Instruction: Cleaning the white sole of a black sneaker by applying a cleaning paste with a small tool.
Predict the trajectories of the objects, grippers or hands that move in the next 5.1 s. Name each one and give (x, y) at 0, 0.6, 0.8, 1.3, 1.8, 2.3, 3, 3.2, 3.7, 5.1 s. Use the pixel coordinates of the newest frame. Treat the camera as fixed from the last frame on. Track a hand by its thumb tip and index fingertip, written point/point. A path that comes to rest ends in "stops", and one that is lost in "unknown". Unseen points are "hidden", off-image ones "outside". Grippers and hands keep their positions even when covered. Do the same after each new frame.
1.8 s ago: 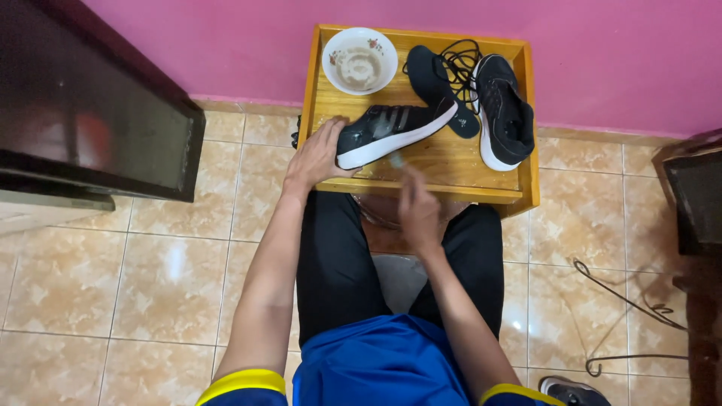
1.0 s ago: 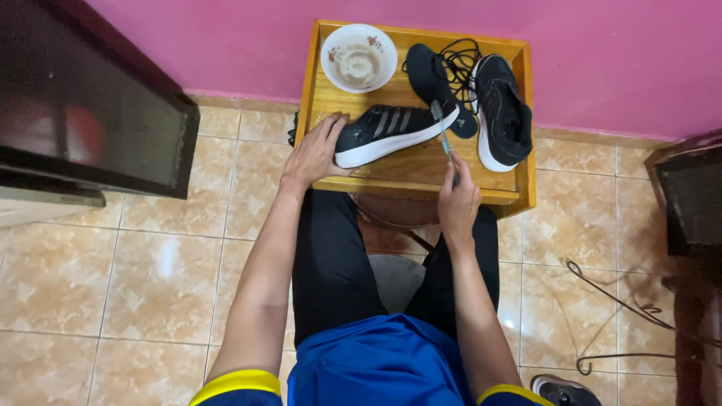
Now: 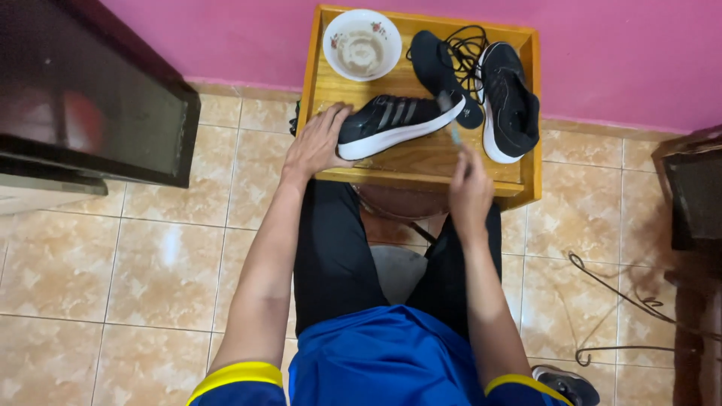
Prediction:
light blue toothbrush: (455, 133) (363, 161) (391, 153) (378, 152) (373, 153) (359, 152) (396, 150) (378, 149) (385, 148) (435, 142)
right hand: (459, 157)/(456, 142) (387, 183)/(382, 164) (398, 180)/(394, 158) (390, 175)/(383, 156) (390, 173)/(383, 158) (379, 176)/(374, 157) (408, 178)/(400, 160) (408, 170)/(399, 157) (418, 156)/(405, 143) (432, 169)/(433, 151)

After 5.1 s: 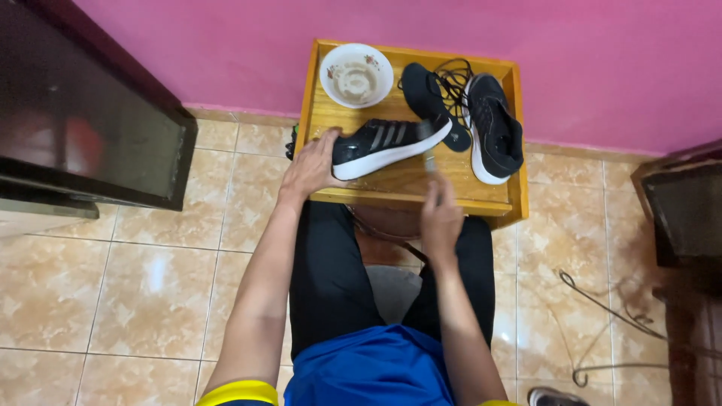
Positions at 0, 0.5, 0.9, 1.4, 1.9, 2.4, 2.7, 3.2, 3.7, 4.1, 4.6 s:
light blue toothbrush: (430, 161) (442, 154) (444, 154) (412, 170) (387, 181) (380, 176) (371, 174) (361, 176) (369, 176) (385, 171) (443, 158)
right hand: (428, 187)/(428, 170) (438, 174)/(438, 161) (448, 175)/(448, 164) (424, 194)/(422, 177) (397, 204)/(393, 188) (397, 198)/(390, 184) (391, 194)/(384, 179) (376, 197)/(373, 182) (376, 199)/(374, 183) (399, 195)/(398, 176) (441, 181)/(441, 170)

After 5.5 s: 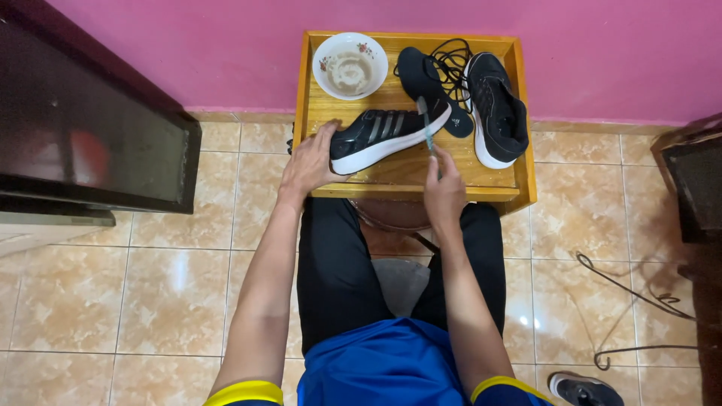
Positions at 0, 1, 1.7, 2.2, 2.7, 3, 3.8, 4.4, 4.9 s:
light blue toothbrush: (429, 136) (369, 171) (395, 151) (369, 160) (360, 167) (359, 171) (372, 170) (394, 159) (381, 156)
right hand: (427, 162)/(425, 148) (389, 190)/(381, 175) (394, 176)/(391, 162) (380, 184)/(380, 167) (372, 187)/(373, 174) (371, 188)/(369, 172) (387, 195)/(382, 182) (397, 192)/(394, 178) (396, 177)/(393, 164)

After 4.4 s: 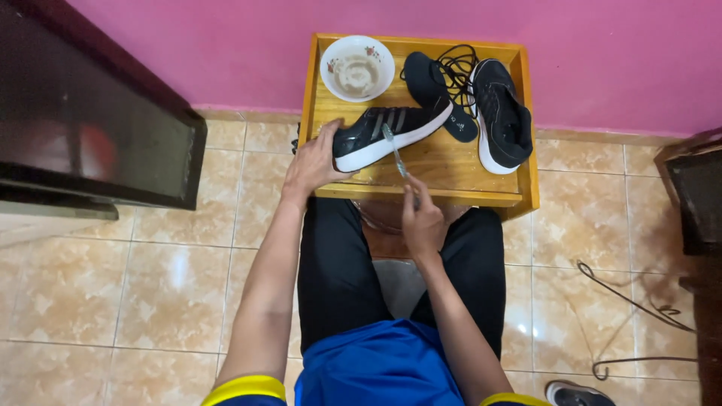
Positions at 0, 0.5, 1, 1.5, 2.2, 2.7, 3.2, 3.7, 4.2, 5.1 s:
light blue toothbrush: (399, 161) (386, 158) (442, 134) (404, 155) (424, 155) (419, 151) (373, 171) (378, 160) (403, 138) (379, 163)
right hand: (401, 194)/(398, 181) (400, 179)/(398, 166) (441, 160)/(440, 151) (420, 179)/(419, 166) (426, 178)/(424, 166) (419, 176)/(420, 161) (395, 197)/(391, 185) (389, 188)/(385, 175) (400, 166)/(398, 156) (399, 185)/(397, 170)

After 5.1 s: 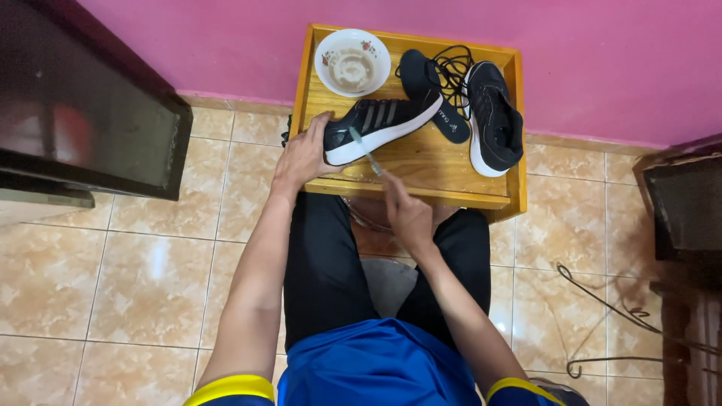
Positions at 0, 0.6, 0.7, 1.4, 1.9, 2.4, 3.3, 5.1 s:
light blue toothbrush: (372, 162) (409, 153) (366, 167) (391, 157) (409, 154) (400, 153) (372, 166) hidden
left hand: (340, 163)/(331, 112) (338, 165)/(330, 115) (339, 165)/(330, 116) (340, 173)/(338, 126) (338, 170)/(335, 123) (341, 171)/(339, 121) stops
right hand: (390, 185)/(390, 170) (409, 181)/(408, 167) (388, 192)/(386, 179) (405, 182)/(403, 164) (400, 179)/(402, 163) (411, 178)/(411, 161) (384, 193)/(380, 173) unknown

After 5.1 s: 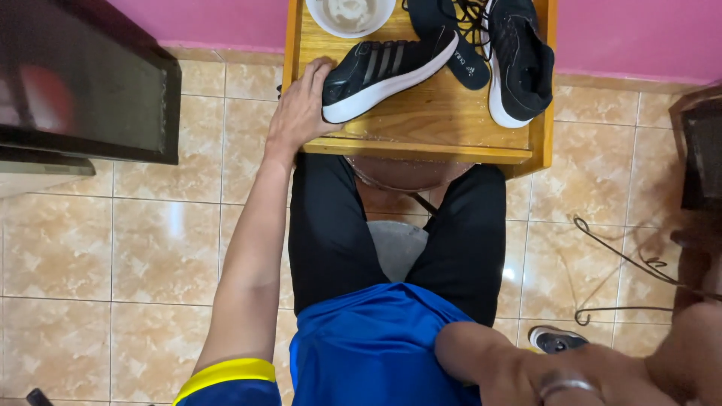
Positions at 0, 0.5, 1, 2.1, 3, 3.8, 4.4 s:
light blue toothbrush: hidden hidden (712, 241) (390, 1) outside (391, 32) (408, 87)

